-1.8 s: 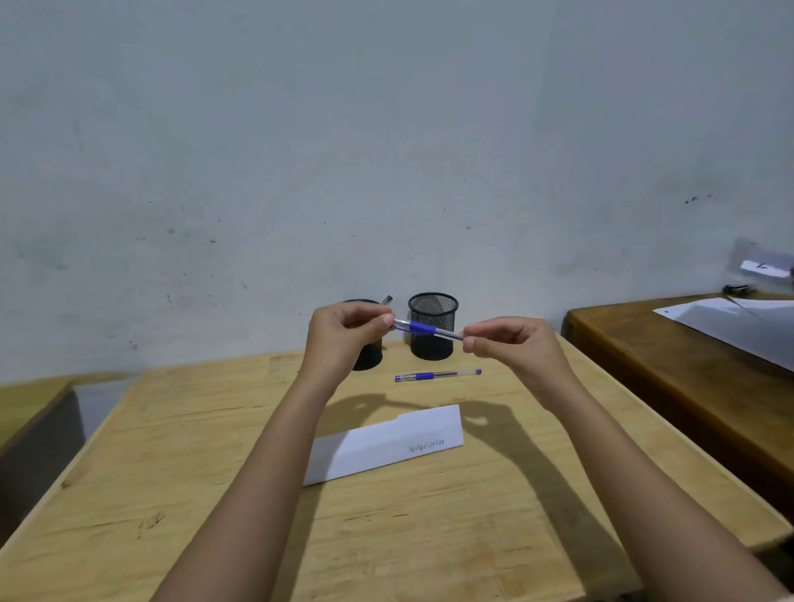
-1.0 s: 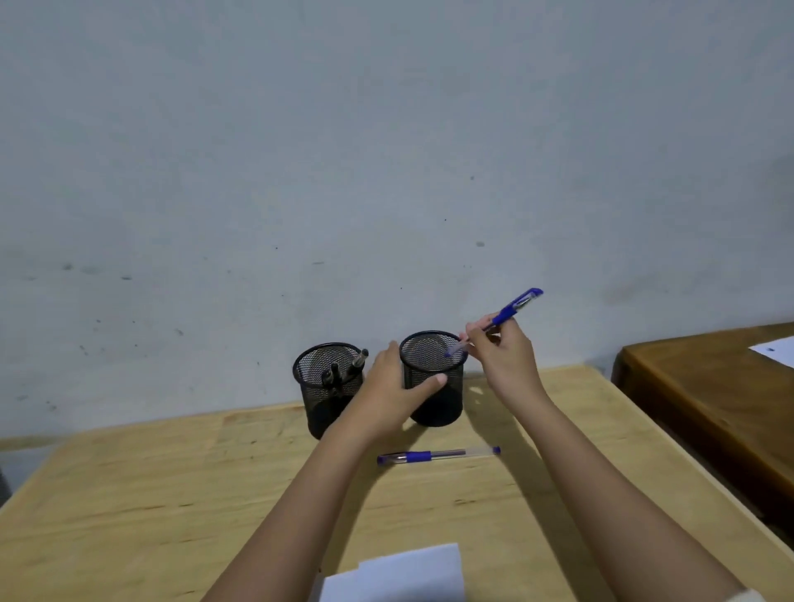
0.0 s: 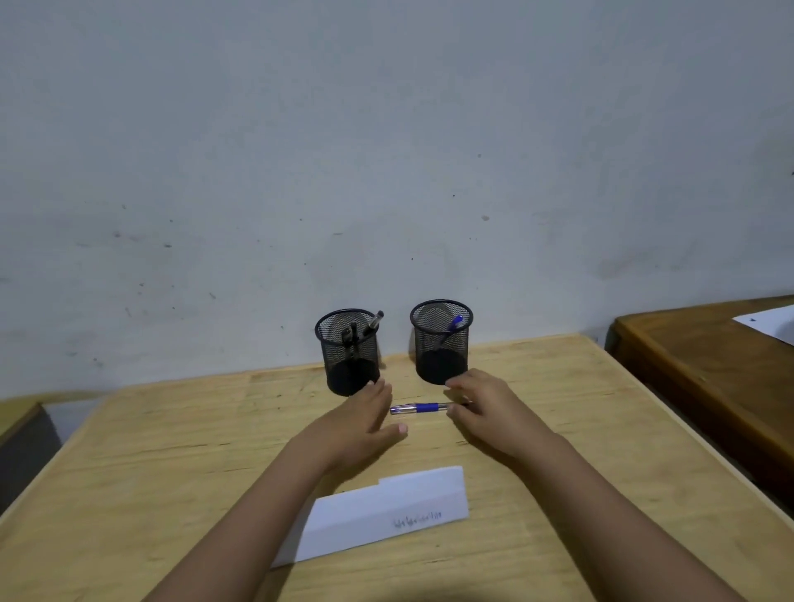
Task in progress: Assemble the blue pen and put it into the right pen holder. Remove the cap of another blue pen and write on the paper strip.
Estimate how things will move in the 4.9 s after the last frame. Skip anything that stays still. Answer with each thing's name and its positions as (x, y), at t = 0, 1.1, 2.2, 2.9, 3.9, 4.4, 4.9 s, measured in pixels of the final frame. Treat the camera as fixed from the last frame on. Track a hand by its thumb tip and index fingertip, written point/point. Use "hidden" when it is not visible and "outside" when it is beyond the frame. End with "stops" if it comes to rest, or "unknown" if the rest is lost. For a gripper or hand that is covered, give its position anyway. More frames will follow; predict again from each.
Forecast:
blue ballpoint pen: (439, 407) (437, 367) (434, 372) (485, 370) (522, 424) (512, 451) (504, 462)
clear and blue pen cap: (402, 410) (368, 378) (370, 380) (253, 395) (287, 443) stops
left hand: (408, 427)/(391, 379) (362, 383)/(369, 368) (361, 380)/(367, 375) (243, 406)/(245, 397) (441, 526)/(439, 474) (443, 565)/(428, 478) (442, 562)/(431, 477)
right hand: (448, 401)/(442, 380) (461, 367)/(463, 357) (404, 375)/(405, 367) (450, 369)/(461, 361) (461, 417)/(474, 420) (453, 451)/(467, 456) (448, 485)/(480, 483)

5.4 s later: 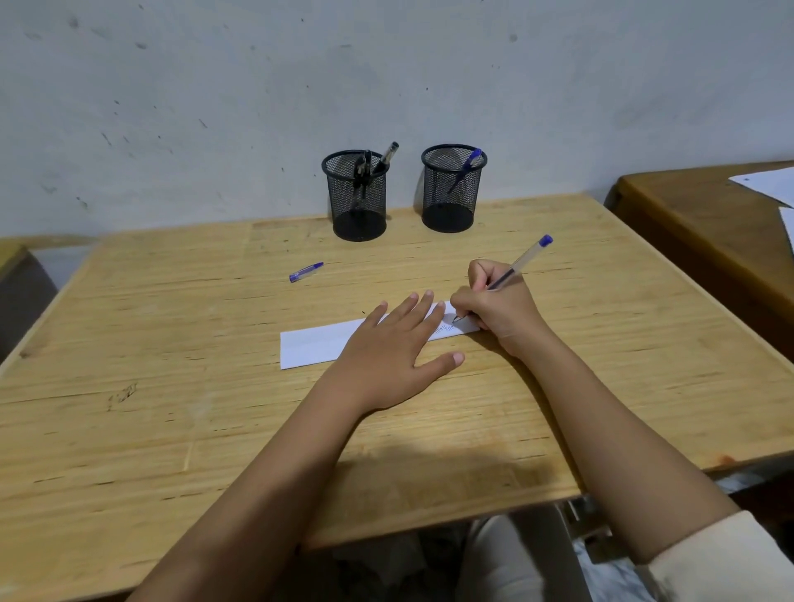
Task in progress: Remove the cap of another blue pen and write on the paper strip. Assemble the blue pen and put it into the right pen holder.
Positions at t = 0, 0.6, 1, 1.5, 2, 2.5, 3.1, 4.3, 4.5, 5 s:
blue ballpoint pen: (504, 278) (516, 272) (511, 273) (515, 274) (520, 271) (534, 262) (514, 225) (528, 201) (528, 202) (473, 205)
clear and blue pen cap: (306, 271) (306, 271) (306, 271) (306, 271) (306, 271) (306, 271) (312, 267) (445, 209) (447, 207) (428, 176)
left hand: (457, 353)/(445, 298) (458, 352)/(445, 297) (458, 353)/(446, 298) (457, 353)/(445, 298) (457, 352)/(445, 297) (442, 310)/(424, 263) (311, 269)/(314, 271) (431, 215)/(434, 200) (436, 216)/(440, 202) (419, 167)/(419, 153)
right hand: (455, 304)/(484, 298) (464, 306)/(494, 298) (463, 307)/(491, 296) (466, 304)/(495, 297) (468, 303)/(498, 293) (492, 256)/(497, 246) (474, 225)/(475, 215) (484, 211)/(482, 197) (482, 216)/(481, 201) (491, 232)/(495, 213)

